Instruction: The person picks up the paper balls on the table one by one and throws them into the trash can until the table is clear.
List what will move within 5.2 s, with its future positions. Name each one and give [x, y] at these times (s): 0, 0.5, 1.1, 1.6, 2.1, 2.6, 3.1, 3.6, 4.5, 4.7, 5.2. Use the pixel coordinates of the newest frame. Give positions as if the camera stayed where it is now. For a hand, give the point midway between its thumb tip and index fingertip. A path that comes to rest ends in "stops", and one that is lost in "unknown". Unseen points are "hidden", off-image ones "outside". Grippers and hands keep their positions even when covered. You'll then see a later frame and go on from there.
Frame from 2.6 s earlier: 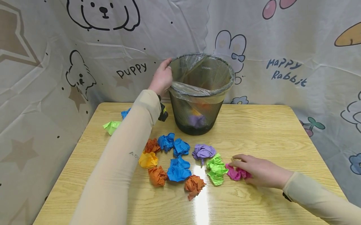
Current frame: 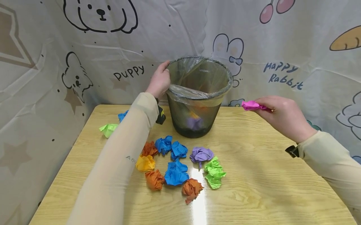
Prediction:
magenta crumpled paper ball: [253, 106] [250, 83] [234, 65] [212, 68] [204, 76] [201, 76] [187, 114] stops
right hand: [246, 109] [242, 87] [227, 69] [209, 72] [202, 82] [199, 84] [193, 73] [197, 69] [201, 114] [200, 130] [200, 158]

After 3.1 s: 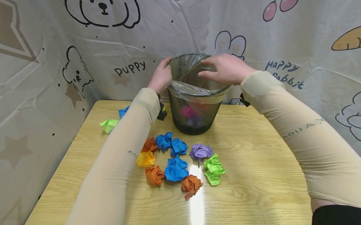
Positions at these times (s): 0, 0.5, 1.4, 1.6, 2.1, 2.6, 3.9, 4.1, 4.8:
right hand: [195, 70] [199, 67] [203, 111] [201, 127] [200, 155] [203, 172] [206, 170] stops

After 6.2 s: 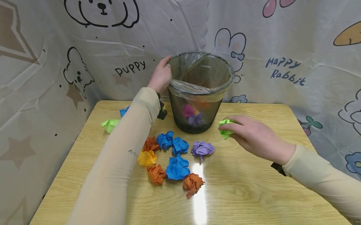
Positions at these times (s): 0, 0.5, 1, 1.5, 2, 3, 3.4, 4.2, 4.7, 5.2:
lime green crumpled paper ball: [226, 128] [238, 103] [241, 75] [229, 57] [214, 59] [208, 109] stops
right hand: [220, 132] [230, 108] [230, 83] [218, 63] [206, 62] [198, 60] [197, 57] [201, 66] [201, 84] [200, 110]

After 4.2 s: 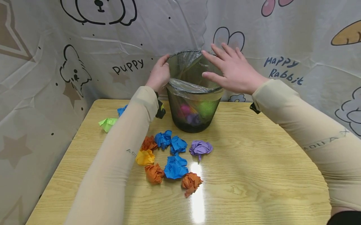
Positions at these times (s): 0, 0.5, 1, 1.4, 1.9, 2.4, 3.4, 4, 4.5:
purple crumpled paper ball: [200, 148] [200, 148] [200, 148] [200, 148] [200, 148] [197, 150] [197, 153] [199, 155] [199, 156]
right hand: [199, 65] [200, 83] [198, 109] [195, 137] [195, 147] [189, 148] [190, 153] [192, 154] [192, 156]

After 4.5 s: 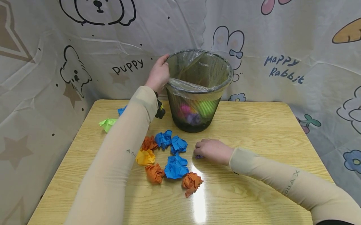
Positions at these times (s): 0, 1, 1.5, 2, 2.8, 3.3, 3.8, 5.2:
purple crumpled paper ball: [199, 156] [206, 148] [214, 130] [224, 91] [210, 64] [202, 69] [199, 69] [182, 101]
right hand: [192, 156] [199, 146] [206, 129] [213, 92] [201, 66] [195, 71] [192, 69] [192, 69]

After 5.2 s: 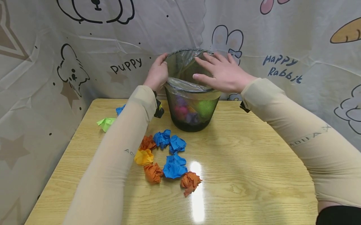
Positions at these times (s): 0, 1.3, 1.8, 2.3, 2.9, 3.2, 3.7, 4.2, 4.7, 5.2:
orange crumpled paper ball: [191, 182] [191, 182] [191, 182] [191, 182] [188, 186] [188, 186] [190, 187] [193, 188] [195, 190] [197, 176]
right hand: [191, 68] [194, 111] [188, 144] [184, 175] [183, 188] [183, 187] [184, 186] [188, 187] [189, 186] [192, 171]

